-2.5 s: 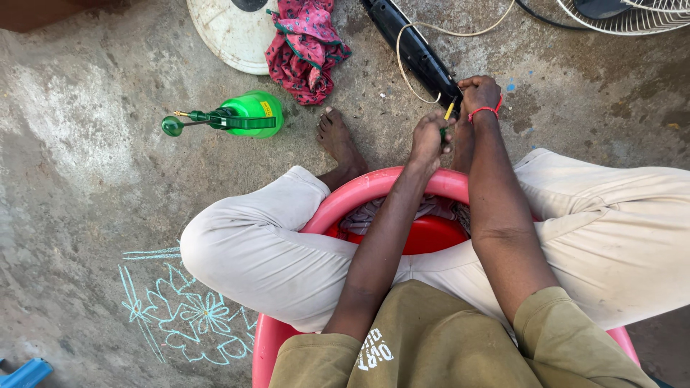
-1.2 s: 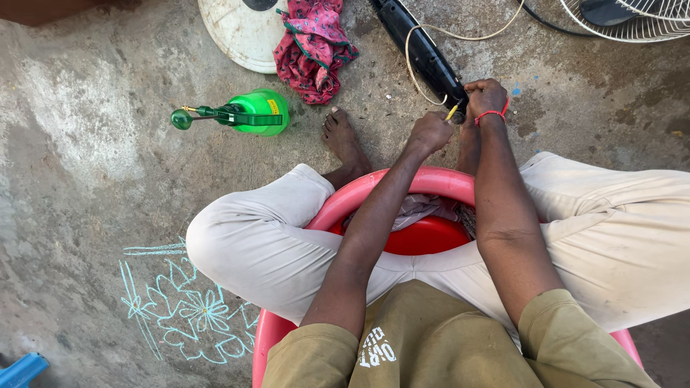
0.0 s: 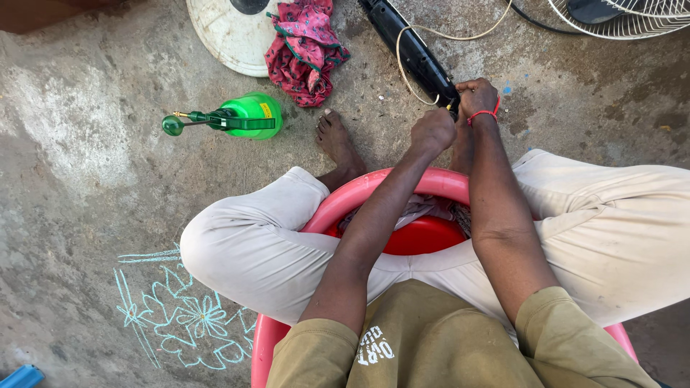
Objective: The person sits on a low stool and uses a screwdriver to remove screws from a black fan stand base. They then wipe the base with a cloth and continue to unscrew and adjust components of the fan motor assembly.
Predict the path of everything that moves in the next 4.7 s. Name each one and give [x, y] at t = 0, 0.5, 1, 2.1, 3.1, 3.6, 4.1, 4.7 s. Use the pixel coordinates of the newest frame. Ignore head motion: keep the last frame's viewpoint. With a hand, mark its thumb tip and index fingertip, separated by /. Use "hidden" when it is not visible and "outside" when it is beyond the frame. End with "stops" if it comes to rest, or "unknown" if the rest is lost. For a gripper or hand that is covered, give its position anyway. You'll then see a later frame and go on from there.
yellow screwdriver with green handle: [448, 108] [447, 110] [447, 112] [386, 101] [395, 64] [391, 65] [387, 65] [346, 90]
black fan stand with motor assembly: [411, 52] [410, 51] [414, 51] [408, 49] [384, 45] stops
left hand: [450, 123]/[445, 121] [447, 135]/[439, 126] [445, 124]/[447, 115] [375, 113]/[379, 108] [360, 88]/[358, 57] [331, 72]/[356, 83] [359, 81]/[370, 82] [341, 107]/[337, 97]
right hand: [469, 93]/[458, 86] [464, 91]/[458, 87] [463, 90]/[460, 87] [465, 86]/[459, 86] [415, 48]/[408, 44] [406, 52]/[402, 48] [395, 60]/[389, 55] [405, 78]/[405, 74]

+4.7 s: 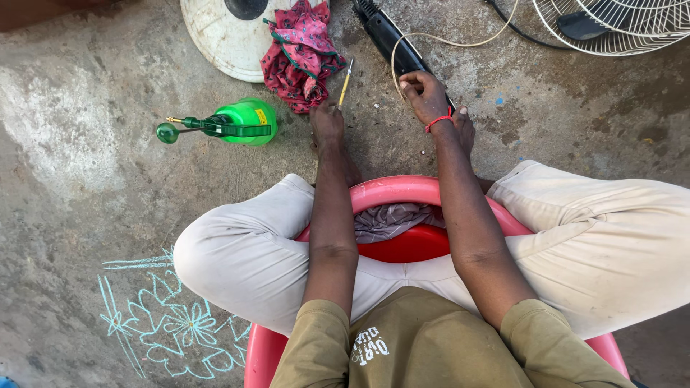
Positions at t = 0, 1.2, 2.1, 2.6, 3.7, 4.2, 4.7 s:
pink patterned cloth: [300, 57] [436, 66] [500, 62] [388, 55] [385, 31] [428, 80] [407, 51]
white power cord: [461, 45] [461, 45] [461, 45] [461, 45] [516, 45] [518, 42] [519, 37]
left hand: [338, 110]/[333, 100] [382, 68]/[380, 63] [365, 80]/[364, 75] [376, 70]/[368, 55] [390, 50]/[372, 23] [441, 112]/[452, 95] [405, 75]/[424, 60]
right hand: [403, 84]/[403, 80] [441, 96]/[444, 66] [494, 81]/[527, 55] [375, 103]/[384, 59] [519, 69]/[502, 83] [526, 76]/[508, 84] [526, 74]/[506, 87]

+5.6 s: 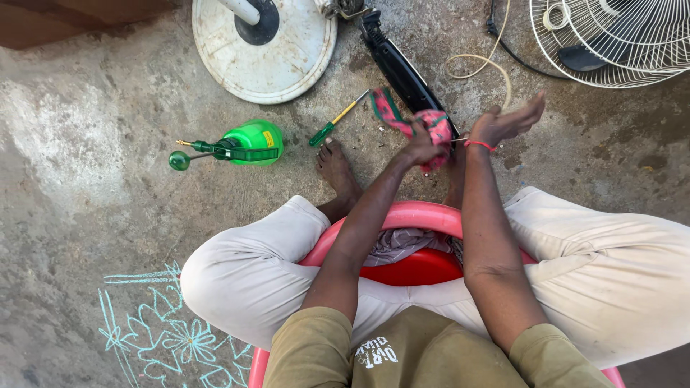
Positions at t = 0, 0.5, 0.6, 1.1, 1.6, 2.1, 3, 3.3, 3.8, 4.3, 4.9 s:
pink patterned cloth: [420, 129] [367, 127] [340, 117] [288, 117] stops
black fan stand with motor assembly: [403, 75] [376, 70] [373, 66] [365, 51] [351, 50] [295, 85] [355, 128] [349, 114] [322, 210] [329, 195] [300, 296]
white power cord: [502, 72] [455, 84] stops
left hand: [447, 149]/[419, 118] [373, 139]/[366, 118] [340, 128]/[330, 113] [352, 110]/[328, 93] [372, 110]/[352, 90] [363, 67]/[354, 50] [416, 77]/[383, 41] [412, 70]/[374, 45] [419, 75]/[402, 45] [444, 76]/[413, 42] [377, 95]/[340, 47]
right hand: [502, 107]/[542, 92] [401, 102]/[395, 86] [398, 99]/[398, 80] [390, 99]/[410, 49] [377, 89]/[399, 58] [365, 111]/[371, 64] [394, 102]/[391, 56] [411, 74]/[421, 4] [343, 116]/[393, 13] [352, 104]/[410, 11] [382, 92]/outside

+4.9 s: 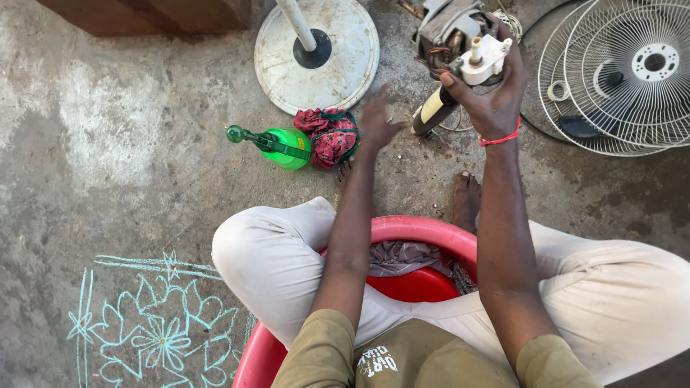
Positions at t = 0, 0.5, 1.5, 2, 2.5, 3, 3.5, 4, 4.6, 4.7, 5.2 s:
yellow screwdriver with green handle: [361, 143] [361, 143] [361, 143] [361, 143] [361, 143] [361, 143] [361, 143] [361, 143] [361, 147] [361, 144] [352, 45]
pink patterned cloth: [328, 136] [333, 113] outside [406, 125] [446, 143] [441, 135] [473, 146] [544, 147] stops
black fan stand with motor assembly: [458, 67] [456, 61] [465, 57] [471, 50] [451, 45] [435, 49] [425, 51] [442, 61] [459, 53] [460, 50] [455, 41]
left hand: [409, 126]/[387, 83] [326, 105]/[308, 107] [335, 3]/outside [416, 121]/[418, 58] [465, 95]/[446, 89] [461, 90]/[434, 73] [445, 96]/[429, 84] [438, 111]/[427, 77] [350, 157]/[347, 148] [352, 152]/[346, 144] [344, 61]/[340, 43]
right hand: [443, 80]/[488, 19] [445, 83]/[486, 22] [449, 68]/[502, 14] [439, 60]/[506, 11] [426, 93]/[493, 19] [438, 135]/[470, 85] [500, 131]/[511, 114] [423, 120]/[449, 73] [419, 96]/[443, 75] [418, 95]/[441, 75] [416, 96]/[436, 77]

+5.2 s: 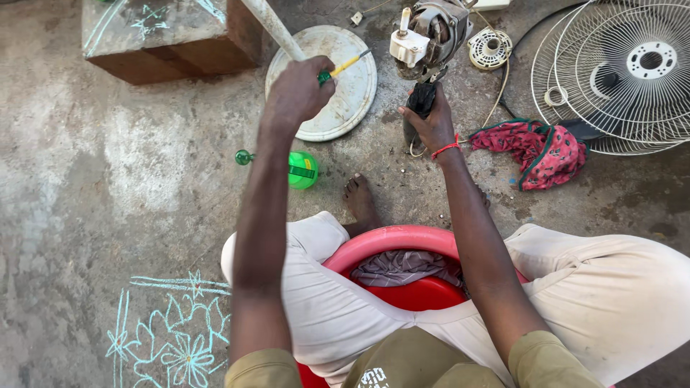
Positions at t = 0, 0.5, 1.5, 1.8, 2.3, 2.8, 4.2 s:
yellow screwdriver with green handle: [337, 71] [333, 107] [342, 99] [302, 83] [333, 49] [348, 38] [349, 118]
left hand: [331, 85]/[329, 71] [337, 136]/[339, 107] [337, 136]/[338, 111] [300, 113]/[298, 95] [371, 83]/[349, 64] [383, 62]/[359, 57] [330, 138]/[333, 117]

